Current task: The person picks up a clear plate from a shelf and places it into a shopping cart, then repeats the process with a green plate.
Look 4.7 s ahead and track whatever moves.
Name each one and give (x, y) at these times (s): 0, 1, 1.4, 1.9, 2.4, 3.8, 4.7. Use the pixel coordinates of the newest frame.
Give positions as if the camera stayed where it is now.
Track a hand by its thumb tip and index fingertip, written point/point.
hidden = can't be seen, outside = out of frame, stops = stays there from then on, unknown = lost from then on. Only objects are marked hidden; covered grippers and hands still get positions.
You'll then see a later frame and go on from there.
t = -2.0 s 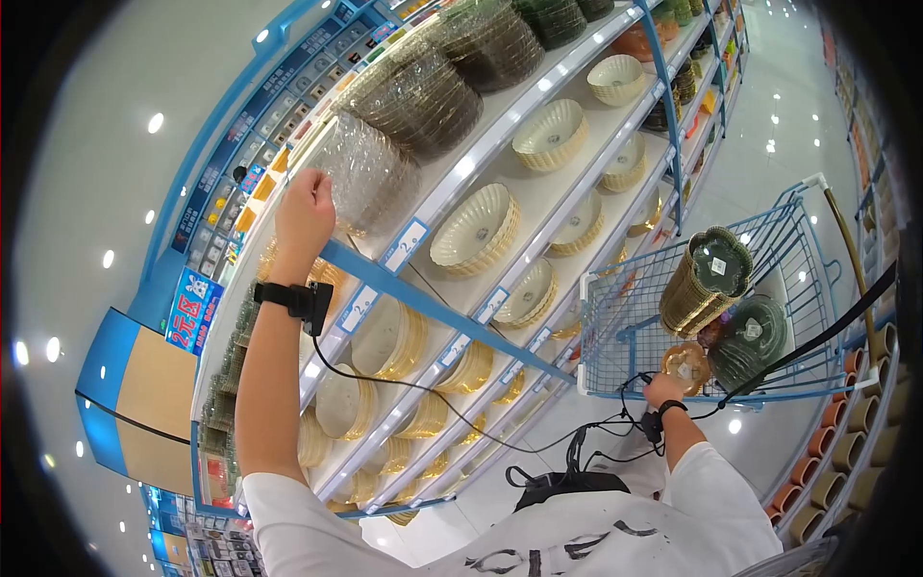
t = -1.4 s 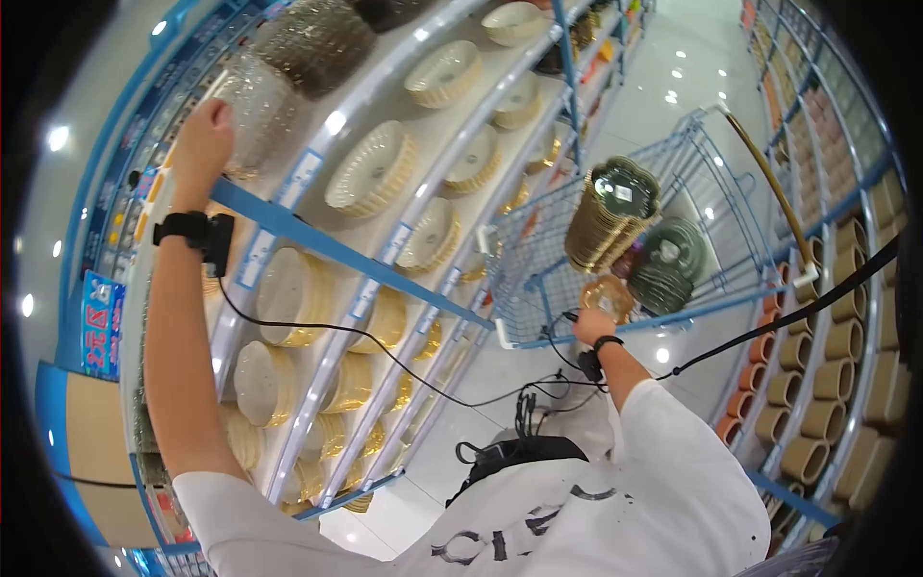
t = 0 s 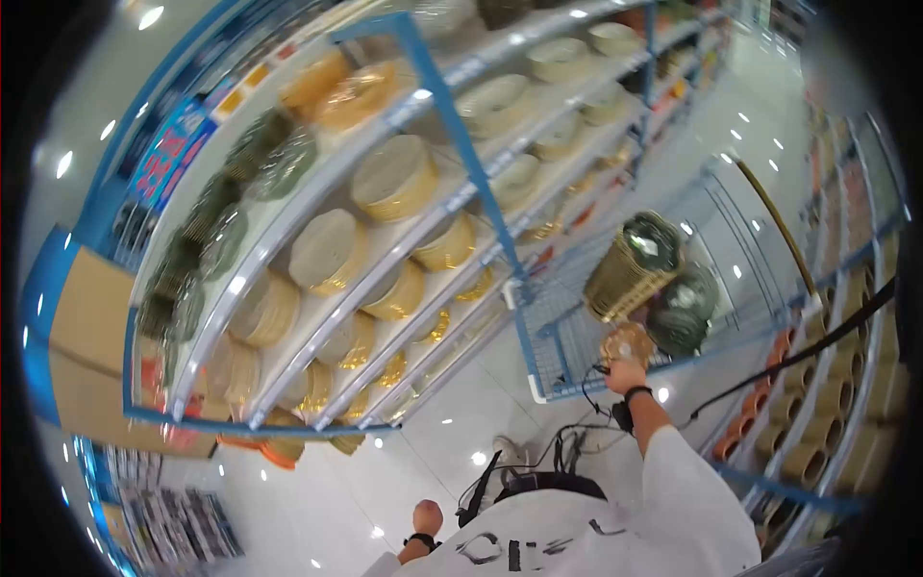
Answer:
amber flower-shaped plastic plate: (627, 345) (627, 345) (627, 345) (627, 345) (589, 371) (598, 351) (595, 351)
left hand: (433, 502)/(435, 505) (531, 361)/(533, 355) (545, 372)/(547, 370) (563, 386)/(571, 377) (566, 386)/(567, 383) (579, 362)/(581, 364) (587, 369)/(588, 369)
right hand: (607, 376)/(613, 371) (561, 401)/(564, 396) (610, 384)/(614, 382) (648, 379)/(651, 377) (648, 374)/(652, 375) (679, 352)/(682, 346) (677, 349)/(680, 345)

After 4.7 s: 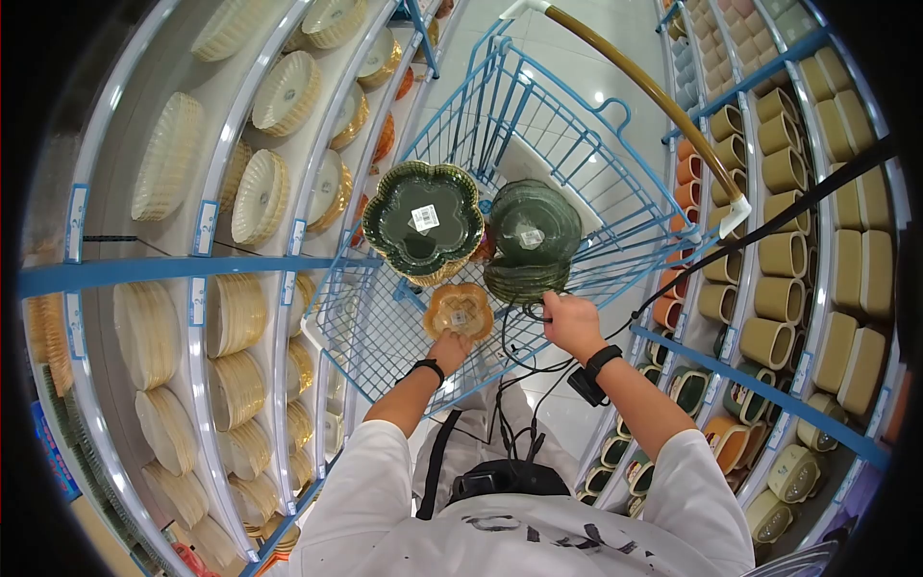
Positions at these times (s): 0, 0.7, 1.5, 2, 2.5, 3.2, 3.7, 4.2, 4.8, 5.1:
amber flower-shaped plastic plate: (459, 314) (389, 372) hidden (43, 345) (54, 345) stops
left hand: (458, 349)/(460, 345) (378, 412)/(375, 408) unknown
right hand: (550, 314)/(551, 310) (524, 299)/(522, 290) (511, 299)/(512, 291) (503, 303)/(505, 294) (497, 295)/(498, 287) (498, 295)/(500, 288) (487, 299)/(488, 292) (486, 298)/(485, 293) (488, 296)/(488, 292) (490, 292)/(490, 287)

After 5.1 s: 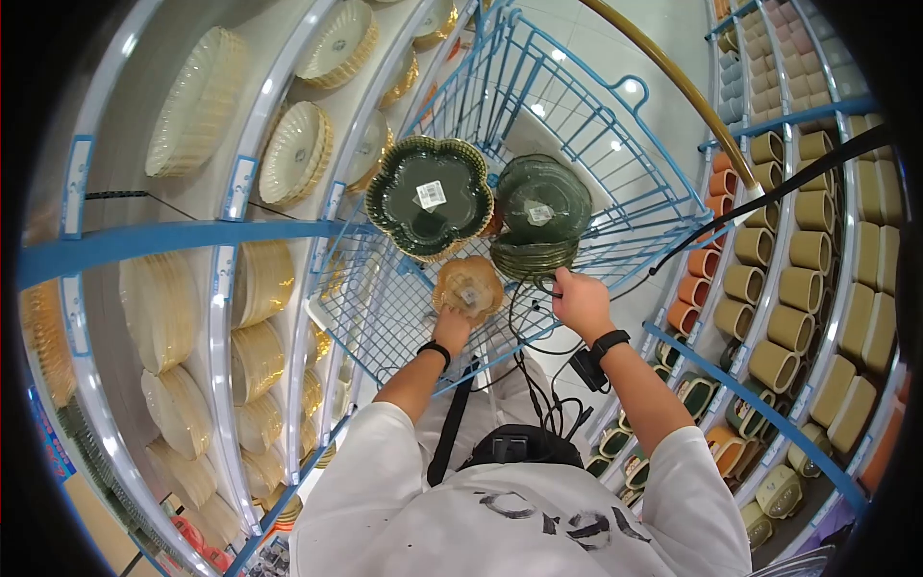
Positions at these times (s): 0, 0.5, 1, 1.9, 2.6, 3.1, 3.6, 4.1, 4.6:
amber flower-shaped plastic plate: (467, 288) (478, 278) (358, 401) hidden hidden (39, 341) stops
left hand: (463, 326)/(464, 324) (474, 318)/(477, 313) (323, 462)/(318, 457) unknown
right hand: (559, 292)/(561, 288) (566, 279)/(567, 274) (560, 266)/(562, 258) (557, 246)/(557, 236) stops

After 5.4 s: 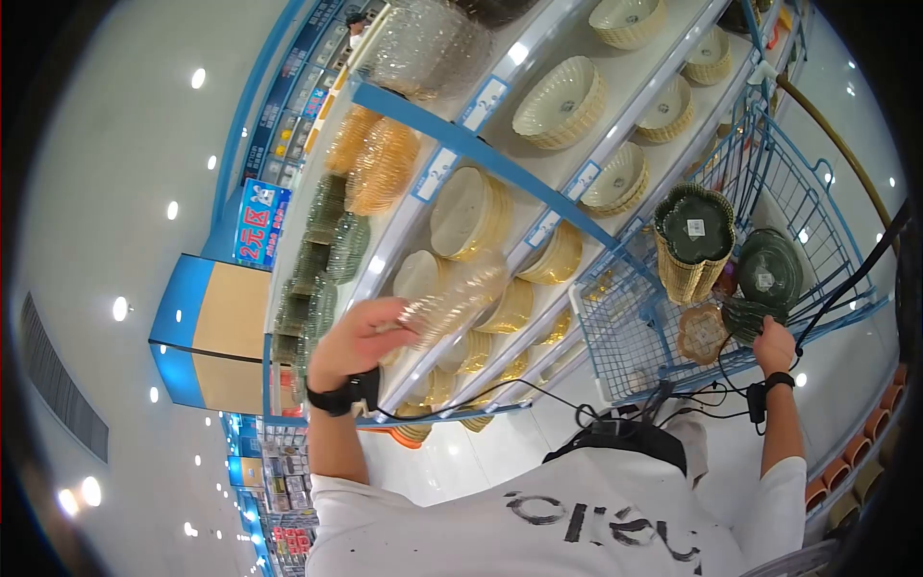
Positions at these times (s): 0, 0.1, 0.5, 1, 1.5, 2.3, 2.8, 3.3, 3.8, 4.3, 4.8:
amber flower-shaped plastic plate: (454, 300) (369, 258) (329, 151) (372, 163) (377, 167) (377, 167) (377, 167) (377, 167) (377, 167) hidden hidden
amber flower-shaped plastic plate: (702, 333) (702, 333) (702, 333) (702, 333) (702, 333) (702, 329) (703, 325) (602, 335) (262, 191) (368, 165) (375, 163)
left hand: (414, 338)/(417, 329) (329, 307)/(330, 300) (318, 191)/(316, 189) (341, 203)/(349, 193) (342, 205)/(343, 187) (686, 355)/(690, 356) (680, 349)/(685, 348) (570, 357)/(573, 352) (262, 260)/(265, 253) (341, 199)/(339, 195) (345, 199)/(345, 196)

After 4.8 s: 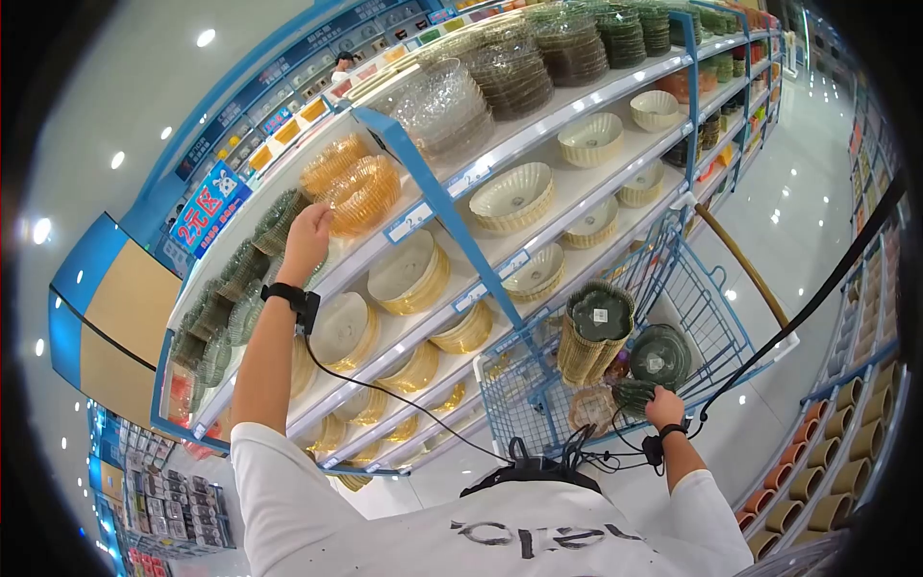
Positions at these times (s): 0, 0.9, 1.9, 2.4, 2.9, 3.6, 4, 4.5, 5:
amber flower-shaped plastic plate: (591, 408) (591, 408) (538, 388) (328, 206) (358, 193) stops
left hand: (329, 214)/(327, 212) (572, 430)/(579, 421) (513, 398)/(511, 397) (293, 271)/(295, 269) (320, 207)/(322, 206) (325, 215)/(326, 212) (392, 266)/(390, 252) (576, 427)/(582, 415) (575, 426)/(576, 427)

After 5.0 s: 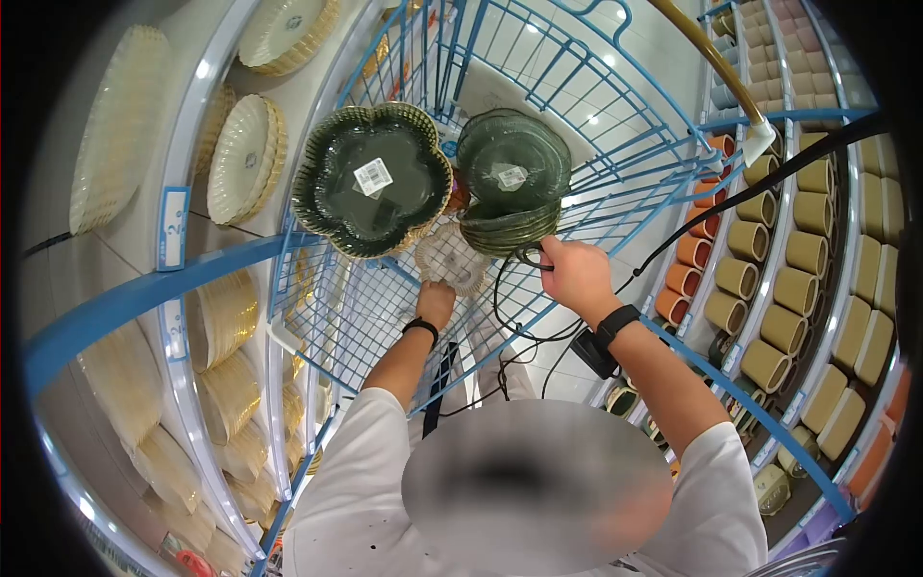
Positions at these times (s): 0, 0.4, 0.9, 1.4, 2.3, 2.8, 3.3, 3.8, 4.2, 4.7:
amber flower-shaped plastic plate: (451, 258) (423, 282) (425, 322) (260, 513) hidden hidden hidden hidden hidden hidden
clear flower-shaped plastic plate: hidden hidden (431, 276) (431, 276) (431, 276) (431, 276) (431, 276) (422, 281) (430, 283) (360, 415)
left hand: (444, 299)/(445, 298) (421, 318)/(423, 319) (410, 350)/(410, 343) outside unknown

